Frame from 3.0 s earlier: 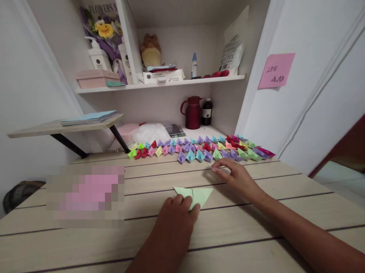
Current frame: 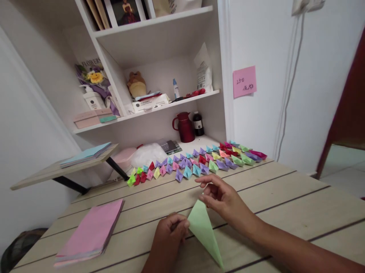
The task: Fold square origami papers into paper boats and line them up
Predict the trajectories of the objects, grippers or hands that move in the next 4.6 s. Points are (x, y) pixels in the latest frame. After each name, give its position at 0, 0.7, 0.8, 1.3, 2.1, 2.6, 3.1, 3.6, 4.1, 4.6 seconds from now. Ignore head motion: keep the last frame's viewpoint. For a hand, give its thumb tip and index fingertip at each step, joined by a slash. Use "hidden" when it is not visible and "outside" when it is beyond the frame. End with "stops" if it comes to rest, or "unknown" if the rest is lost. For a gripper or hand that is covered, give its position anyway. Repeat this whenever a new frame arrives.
light green origami paper: (204, 230) (189, 220) (189, 219) (194, 219) (193, 229) (184, 219) (195, 229) (200, 232) (199, 229) (201, 231)
left hand: (190, 222)/(190, 233) (182, 216)/(182, 231) (182, 214)/(181, 231) (184, 217)/(186, 229) (184, 217)/(187, 230) (178, 213)/(181, 224) (185, 219)/(188, 229) (189, 221)/(191, 236) (189, 219)/(189, 232) (190, 221)/(193, 232)
right hand: (201, 196)/(196, 183) (195, 208)/(186, 206) (196, 210)/(185, 205) (194, 216)/(185, 211) (194, 222)/(184, 218) (198, 227)/(185, 215) (196, 216)/(184, 209) (199, 210)/(190, 194) (202, 207)/(192, 186) (201, 210)/(191, 190)

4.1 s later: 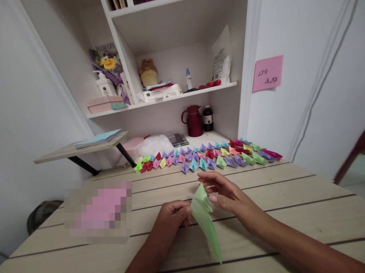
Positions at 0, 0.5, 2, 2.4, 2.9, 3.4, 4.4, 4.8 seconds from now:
light green origami paper: (205, 217) (207, 219) (198, 205) (195, 202) (196, 202) (198, 203) (203, 207) (203, 210)
left hand: (194, 207)/(194, 218) (196, 209)/(197, 219) (184, 199)/(187, 200) (185, 200)/(187, 207) (186, 199)/(188, 205) (185, 198)/(187, 202) (188, 200)/(189, 203) (191, 202)/(194, 212)
right hand: (210, 196)/(201, 177) (209, 199)/(199, 180) (202, 203)/(193, 188) (206, 196)/(201, 185) (210, 190)/(205, 191) (208, 192)/(202, 192) (209, 194)/(202, 191) (209, 189)/(203, 176)

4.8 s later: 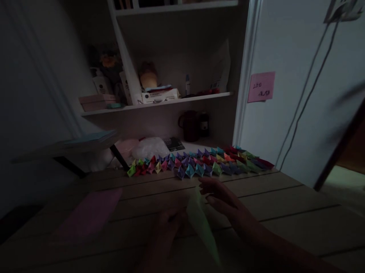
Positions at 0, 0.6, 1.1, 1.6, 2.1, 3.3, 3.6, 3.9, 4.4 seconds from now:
light green origami paper: (201, 221) (206, 226) (201, 219) (202, 220) (203, 220) (208, 231) (203, 246) (201, 245) (207, 253)
left hand: (188, 211)/(190, 221) (193, 214)/(194, 223) (189, 211)/(191, 214) (190, 210)/(192, 216) (191, 213)/(191, 221) (192, 222)/(197, 230) (185, 221)/(189, 209) (181, 224)/(193, 222) (185, 231)/(201, 232)
right hand: (209, 198)/(202, 183) (208, 209)/(199, 187) (207, 209)/(198, 188) (207, 211)/(198, 195) (206, 213)/(199, 194) (199, 226)/(205, 218) (212, 234)/(204, 228) (215, 235)/(204, 232) (222, 238)/(201, 235)

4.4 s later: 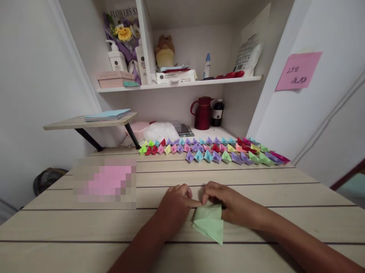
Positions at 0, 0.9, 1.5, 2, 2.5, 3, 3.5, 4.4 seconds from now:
light green origami paper: (209, 221) (203, 208) (203, 209) (202, 209) (206, 210) (207, 212) (207, 218) (207, 213)
left hand: (191, 203)/(205, 206) (190, 208)/(200, 205) (189, 205)/(196, 204) (186, 200)/(199, 192) (195, 211)/(202, 209) (189, 212)/(199, 220) (204, 221)/(198, 200) (201, 210)/(198, 211)
right hand: (225, 212)/(205, 208) (219, 206)/(206, 204) (209, 201)/(212, 203) (206, 201)/(211, 201) (213, 201)/(208, 199) (209, 202)/(209, 201) (206, 207)/(199, 195) (205, 206)/(202, 202)

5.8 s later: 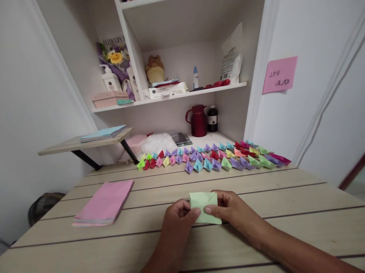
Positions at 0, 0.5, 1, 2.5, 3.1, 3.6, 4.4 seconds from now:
light green origami paper: (204, 206) (213, 200) (199, 213) (207, 215) stops
left hand: (201, 210)/(192, 215) (191, 210)/(186, 191) (186, 215)/(200, 215) (204, 229)/(207, 224) (200, 217)/(199, 220) (199, 219)/(205, 205) (205, 227)/(211, 214)
right hand: (205, 213)/(206, 210) (217, 200)/(214, 202) (208, 216)/(206, 223) (221, 220)/(217, 220) (215, 215)/(220, 216) (219, 215)/(209, 211) (217, 222)/(207, 215)

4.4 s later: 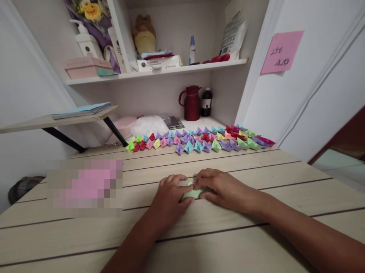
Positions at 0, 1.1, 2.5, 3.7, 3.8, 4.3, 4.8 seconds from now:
light green origami paper: (193, 191) (186, 182) (191, 184) (188, 184) (187, 185) (190, 183) (196, 191)
left hand: (192, 201)/(198, 190) (190, 187)/(189, 184) (184, 179)/(183, 185) (183, 175)/(186, 185) (183, 175)/(186, 185) (182, 176)/(186, 185) (190, 184)/(192, 189)
right hand: (203, 196)/(194, 191) (192, 179)/(192, 186) (192, 176)/(196, 186) (193, 190)/(185, 176) (193, 193)/(184, 175) (194, 190)/(183, 178) (193, 192)/(197, 187)

